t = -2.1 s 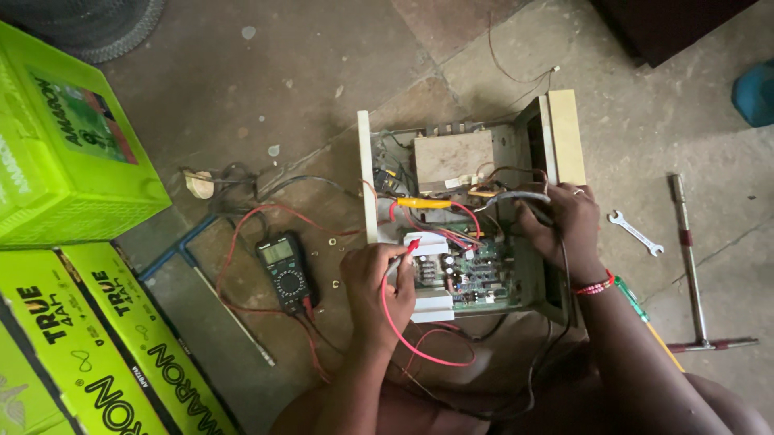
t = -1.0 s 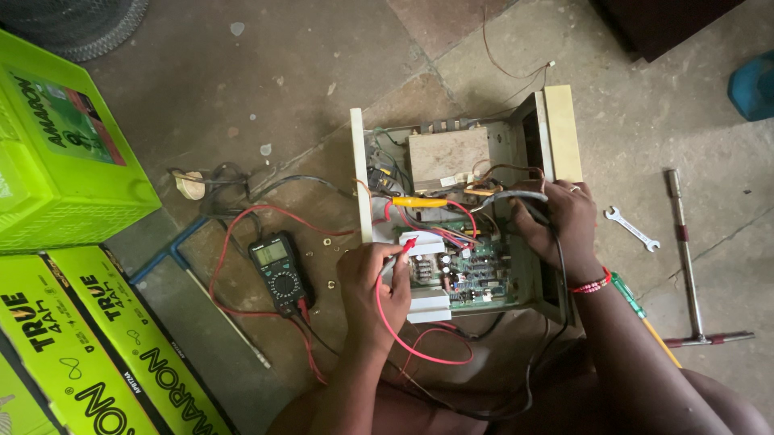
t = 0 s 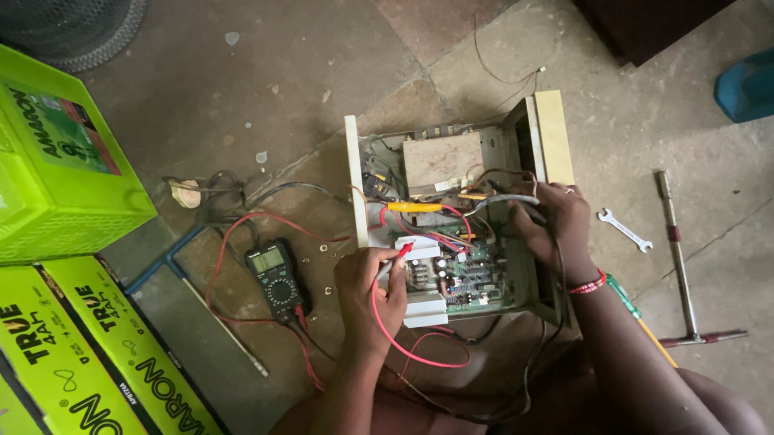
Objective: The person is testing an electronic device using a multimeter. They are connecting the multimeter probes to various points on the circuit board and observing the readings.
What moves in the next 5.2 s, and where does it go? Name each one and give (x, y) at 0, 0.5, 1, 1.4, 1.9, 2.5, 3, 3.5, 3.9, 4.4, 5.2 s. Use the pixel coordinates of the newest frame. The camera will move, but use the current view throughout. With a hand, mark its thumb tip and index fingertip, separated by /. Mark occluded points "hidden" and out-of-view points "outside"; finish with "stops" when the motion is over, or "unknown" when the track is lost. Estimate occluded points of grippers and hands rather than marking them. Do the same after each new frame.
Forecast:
red and grey multimeter probe: (395, 257) (401, 254) (402, 254) (405, 254) (404, 249) (408, 247) (408, 249) (405, 252) (402, 257) (405, 255) (396, 235)
black and grey multimeter probe: (503, 197) (504, 191) (501, 186) stops
left hand: (403, 261)/(395, 255) (407, 256)/(399, 251) (407, 252)/(398, 251) (409, 253)/(401, 252) (409, 250)/(402, 247) (413, 249)/(405, 247) (414, 251)/(406, 246) (413, 255)/(406, 251) (410, 258)/(401, 253) (413, 257)/(405, 253) (392, 241)/(391, 230)
right hand: (511, 207)/(513, 196) (514, 207)/(520, 200) (516, 202)/(524, 191) (514, 203)/(524, 198) (518, 199)/(523, 180) (514, 200)/(523, 195) (514, 202)/(520, 191) (513, 205)/(522, 194) stops

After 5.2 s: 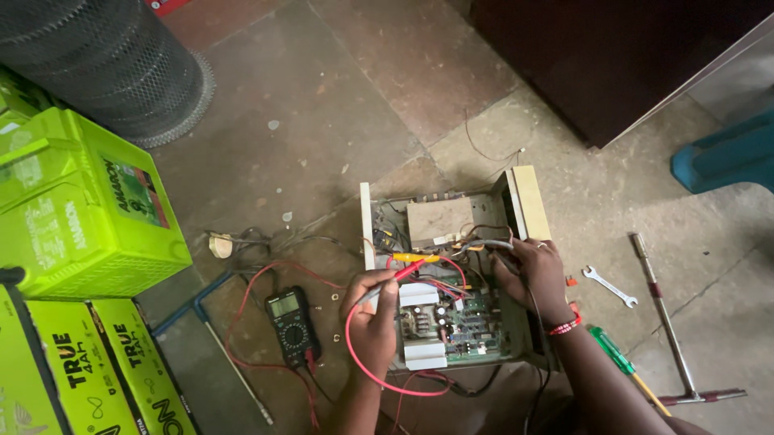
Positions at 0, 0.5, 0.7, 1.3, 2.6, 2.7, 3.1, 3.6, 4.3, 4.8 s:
red and grey multimeter probe: (393, 280) (386, 272) (388, 274) (384, 285) (407, 288) (407, 288) (399, 283) (407, 286) (387, 275) (390, 275)
left hand: (390, 286)/(390, 277) (386, 275)/(385, 268) (390, 276)/(388, 267) (385, 287)/(384, 278) (406, 296)/(406, 285) (404, 296)/(405, 285) (398, 292)/(399, 281) (405, 294)/(406, 284) (388, 276)/(386, 270) (392, 279)/(390, 272)

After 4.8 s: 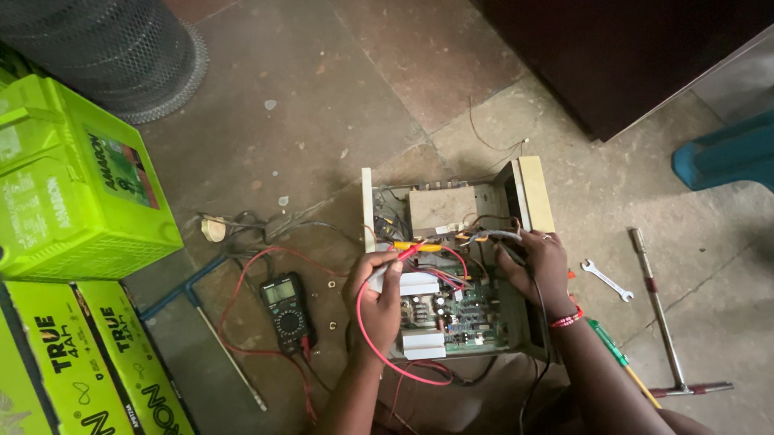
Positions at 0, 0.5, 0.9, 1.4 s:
right hand: (500, 253)/(507, 243) (500, 253)/(505, 240) (500, 251)/(506, 242) (516, 253)/(515, 251)

